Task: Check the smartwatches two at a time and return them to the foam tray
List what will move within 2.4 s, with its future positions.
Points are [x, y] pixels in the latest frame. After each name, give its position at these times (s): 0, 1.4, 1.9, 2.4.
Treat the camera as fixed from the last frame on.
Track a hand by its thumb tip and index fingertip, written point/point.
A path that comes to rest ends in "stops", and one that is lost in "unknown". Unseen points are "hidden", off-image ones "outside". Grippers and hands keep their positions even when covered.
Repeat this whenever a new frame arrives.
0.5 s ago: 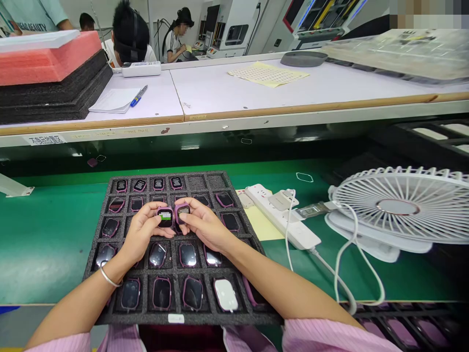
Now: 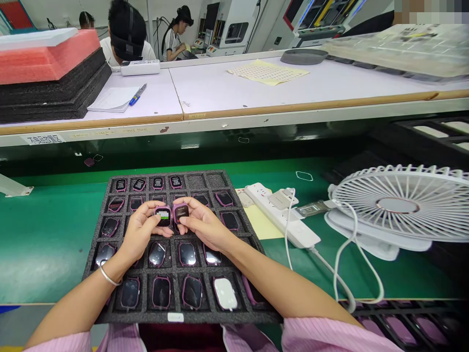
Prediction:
purple smartwatch: [163, 216] [162, 234] [166, 253] [174, 285]
purple smartwatch: [181, 212] [184, 219] [199, 248] [229, 306]
left hand: [164, 214]/[163, 206] [174, 266]/[174, 216] unknown
right hand: [177, 220]/[174, 205] [193, 225]/[176, 204] unknown

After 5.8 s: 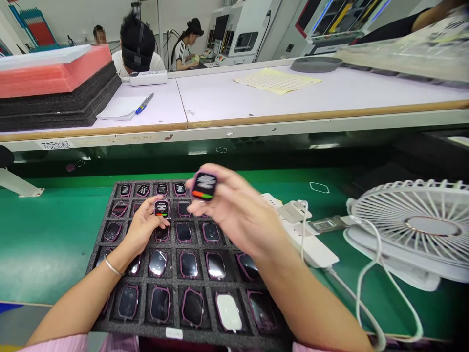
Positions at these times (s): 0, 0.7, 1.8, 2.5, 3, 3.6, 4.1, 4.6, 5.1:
purple smartwatch: [161, 208] [162, 209] [162, 210] [167, 214] [174, 222] [178, 227] [179, 230] [176, 225] [149, 114]
purple smartwatch: [204, 186] [181, 202] [181, 204] [180, 174] outside outside outside [186, 34] [169, 224]
left hand: [165, 219]/[163, 198] [165, 217]/[161, 197] [161, 213]/[161, 199] [168, 215]/[166, 201] [174, 220]/[175, 209] [174, 220]/[181, 214] [176, 222]/[184, 217] [172, 218]/[179, 212] [130, 85]/[149, 93]
right hand: [203, 187]/[193, 176] [179, 213]/[175, 192] [178, 214]/[174, 194] [186, 157]/[176, 160] unknown

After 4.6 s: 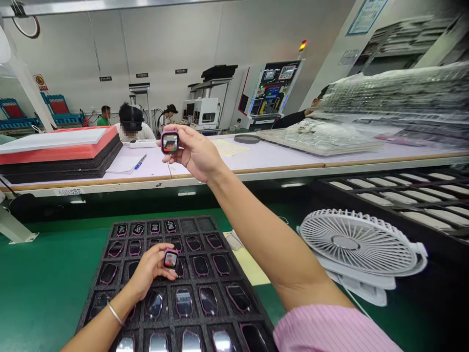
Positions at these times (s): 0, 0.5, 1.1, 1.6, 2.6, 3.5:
purple smartwatch: [171, 259] [152, 175] [162, 131] [160, 143] [159, 243] [159, 243]
purple smartwatch: [170, 142] [164, 257] [163, 268] [163, 267] [175, 242] [174, 242]
left hand: [167, 250]/[172, 247] [144, 163]/[151, 163] [138, 102]/[163, 113] [130, 118]/[162, 127] [167, 250]/[159, 232] [166, 248]/[160, 234]
right hand: [175, 126]/[164, 132] [166, 240]/[159, 249] [163, 248]/[155, 260] [164, 247]/[156, 259] [174, 248]/[170, 231] [174, 247]/[170, 233]

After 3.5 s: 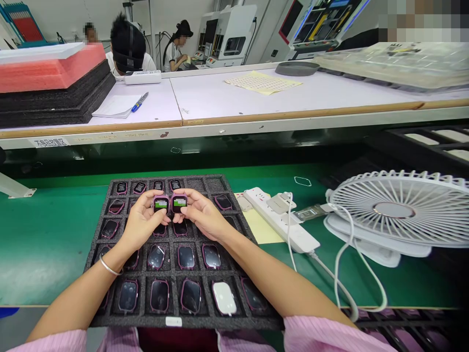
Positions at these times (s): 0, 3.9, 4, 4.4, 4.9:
purple smartwatch: [160, 204] hidden [140, 261] [161, 207] [162, 210]
right hand: [178, 209]/[174, 193] [182, 199]/[174, 203] [182, 200]/[174, 202] [182, 218]/[178, 197] [179, 220]/[177, 201]

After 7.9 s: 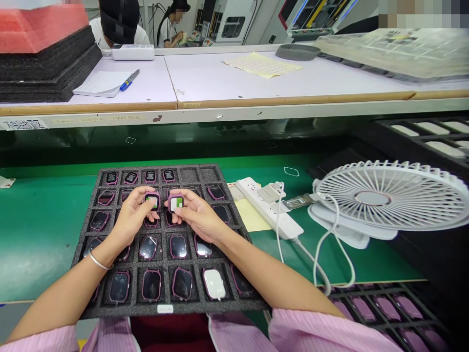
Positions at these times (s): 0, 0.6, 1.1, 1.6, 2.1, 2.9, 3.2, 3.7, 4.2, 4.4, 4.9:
purple smartwatch: [152, 201] [157, 204] [158, 204] [158, 204] [158, 205] [158, 205] [158, 204] [179, 189] [197, 169] [190, 171] [188, 174]
purple smartwatch: [176, 203] [178, 202] [180, 201] [182, 199] [180, 198] [177, 199] [178, 198] [209, 188] [223, 164] [211, 169] [210, 171]
left hand: [158, 199]/[154, 192] [156, 196]/[158, 194] [155, 196]/[159, 194] [155, 196]/[158, 193] [156, 197]/[159, 193] [155, 196]/[159, 195] [155, 196]/[160, 192] [189, 188]/[181, 178] [196, 177]/[196, 163] [193, 180]/[190, 163] [107, 187]/[100, 177]
right hand: [172, 209]/[171, 194] [173, 213]/[172, 193] [173, 210]/[174, 193] [174, 204]/[174, 192] [178, 210]/[173, 188] [176, 209]/[172, 189] [178, 207]/[174, 187] [201, 182]/[195, 176] [212, 173]/[208, 156] [208, 177]/[200, 163] [190, 179]/[184, 165]

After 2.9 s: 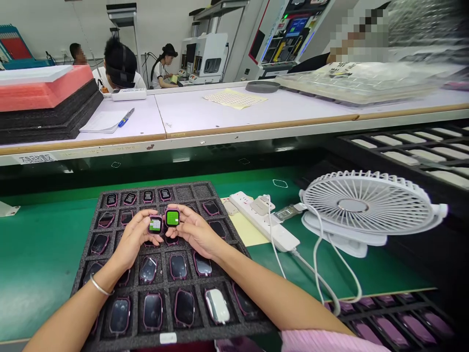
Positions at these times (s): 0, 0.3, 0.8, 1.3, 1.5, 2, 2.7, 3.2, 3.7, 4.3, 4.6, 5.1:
purple smartwatch: [155, 224] [156, 224] [173, 208] [191, 188] [185, 190] [184, 193] stops
purple smartwatch: [172, 218] [173, 217] [200, 206] [214, 182] [204, 188] stops
purple smartwatch: [106, 219] [106, 219] [106, 219] [106, 219] [106, 219] [106, 219] [105, 204] [145, 206] [145, 214] stops
purple smartwatch: [127, 217] [127, 217] [127, 217] [127, 217] [127, 217] [127, 217] [127, 217] [160, 208] [158, 216] stops
left hand: [152, 216]/[157, 214] [153, 215]/[157, 212] [183, 207]/[176, 197] [192, 195]/[190, 182] [189, 198]/[185, 182] [108, 209]/[102, 200] [112, 208]/[110, 200] [152, 210]/[151, 197] [153, 217]/[150, 203] stops
right hand: [174, 228]/[169, 208] [175, 226]/[170, 206] [194, 201]/[189, 195] [206, 191]/[201, 176] [203, 194]/[195, 182] [186, 197]/[180, 184] [128, 222]/[127, 216] [162, 208]/[156, 198] [162, 221]/[154, 205] stops

